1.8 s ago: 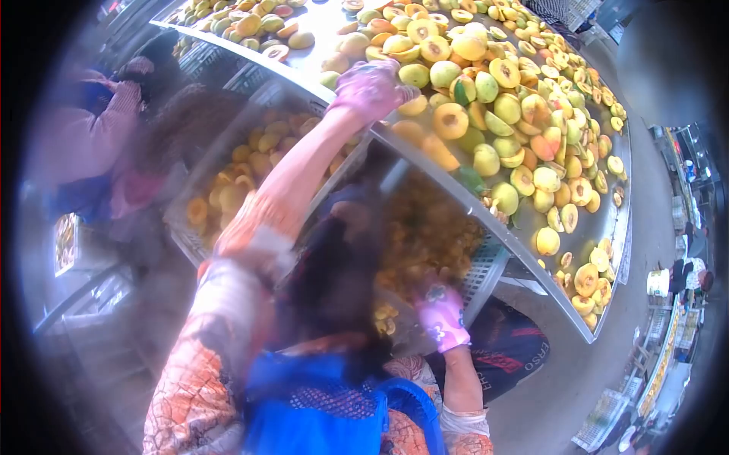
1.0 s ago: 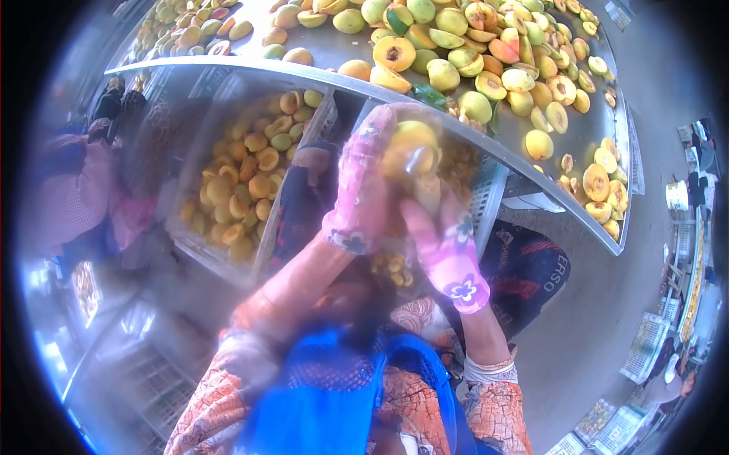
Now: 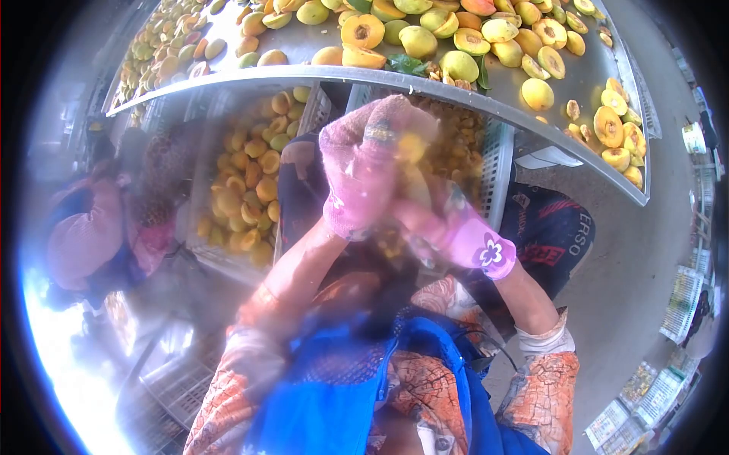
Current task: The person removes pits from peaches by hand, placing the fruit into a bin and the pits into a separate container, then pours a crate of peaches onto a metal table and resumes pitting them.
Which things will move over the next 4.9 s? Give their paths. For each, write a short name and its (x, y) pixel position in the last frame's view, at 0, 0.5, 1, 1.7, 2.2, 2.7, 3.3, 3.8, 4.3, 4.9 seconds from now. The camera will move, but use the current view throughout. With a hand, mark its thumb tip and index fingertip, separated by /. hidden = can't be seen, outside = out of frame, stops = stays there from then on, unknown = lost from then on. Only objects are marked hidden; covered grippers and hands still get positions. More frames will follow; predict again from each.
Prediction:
yellow peach half: (411, 146) (426, 147) (426, 138) (391, 166) (384, 156) (227, 143) hidden hidden hidden hidden
orange-yellow peach half: (362, 32) (362, 32) (362, 32) (362, 32) (362, 32) (362, 32) (372, 29) (321, 106) (384, 142) (397, 173)
wooden-handled pitting spoon: (415, 185) (417, 179) (421, 176) (392, 197) (390, 195) (412, 195) (426, 195) (424, 160) (410, 181) (406, 202)
left hand: (408, 115)/(426, 128) (445, 104)/(440, 129) (431, 112)/(440, 132) (392, 126)/(405, 158) (355, 97)/(398, 132) (207, 122)/(226, 117) (367, 27)/(353, 14) (254, 77)/(291, 61) (341, 109)/(365, 95) (398, 135)/(404, 144)
right hand: (397, 214)/(387, 192) (417, 194)/(417, 223) (428, 192)/(426, 224) (389, 213)/(387, 232) (402, 197)/(398, 228) (439, 200)/(433, 186) (410, 211)/(421, 185) (403, 214)/(407, 174) (408, 217)/(383, 193) (400, 239)/(386, 202)

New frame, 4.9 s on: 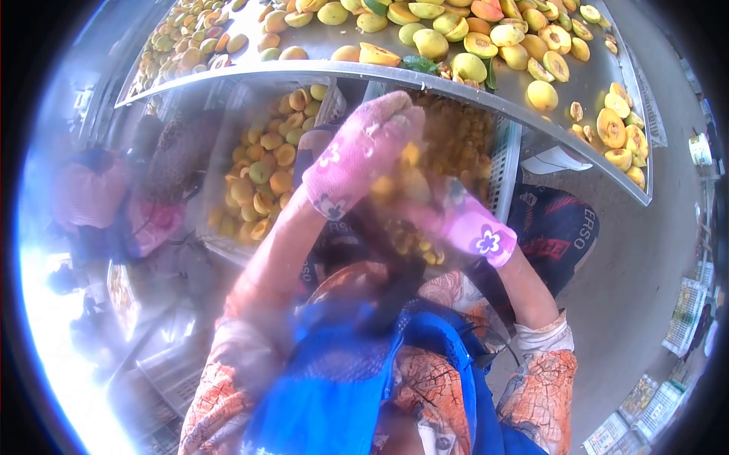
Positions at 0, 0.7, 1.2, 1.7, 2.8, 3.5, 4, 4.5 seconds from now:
orange-yellow peach half: (409, 155) (417, 141) (412, 140) (406, 138) (398, 139) (398, 150) (407, 156) (405, 160)
wooden-handled pitting spoon: (417, 185) (418, 182) (418, 186) (408, 176) (407, 181) (395, 184) (409, 187) (408, 191)
left hand: (411, 116)/(417, 127) (405, 109)/(434, 133) (429, 119)/(435, 126) (398, 116)/(428, 122) (382, 121)/(395, 112) (385, 131)/(397, 125) (396, 136)/(410, 137) (392, 138)/(408, 140)
right hand: (410, 221)/(398, 184) (399, 218)/(389, 193) (401, 207)/(387, 204) (405, 207)/(396, 212) (390, 190)/(391, 196) (383, 195)/(386, 208) (396, 203)/(395, 209) (394, 199)/(394, 212)

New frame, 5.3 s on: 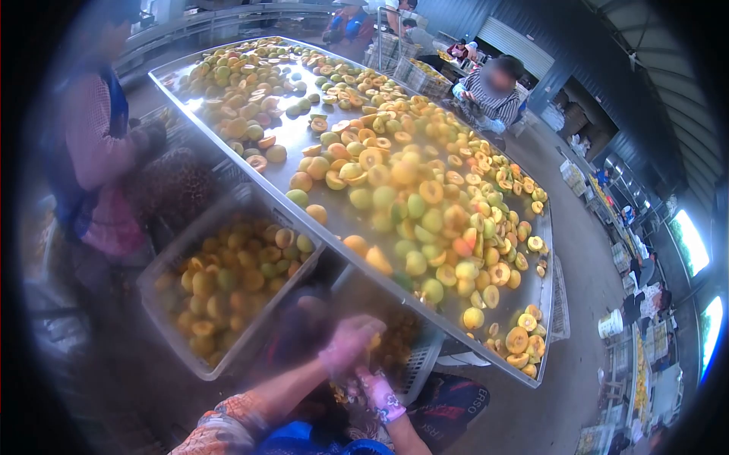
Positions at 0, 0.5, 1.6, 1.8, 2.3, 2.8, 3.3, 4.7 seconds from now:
orange-yellow peach half: (375, 340) (374, 340) (374, 339) (374, 339) (376, 343) (377, 347) (380, 349) (399, 336)
wooden-handled pitting spoon: (367, 362) (366, 361) (365, 358) (365, 359) (368, 360) (372, 362) (372, 362) (388, 359)
left hand: (377, 326)/(381, 329) (376, 325)/(380, 329) (377, 324)/(381, 327) (377, 325)/(381, 327) (382, 329)/(383, 329) (379, 331)/(385, 334) (380, 337)/(385, 341) (385, 301)/(399, 311)
right hand: (355, 365)/(349, 372) (354, 366)/(350, 370) (354, 367)/(350, 368) (354, 367)/(350, 366) (358, 364)/(354, 371) (373, 368)/(363, 376) (375, 369)/(369, 379) (399, 372)/(384, 378)

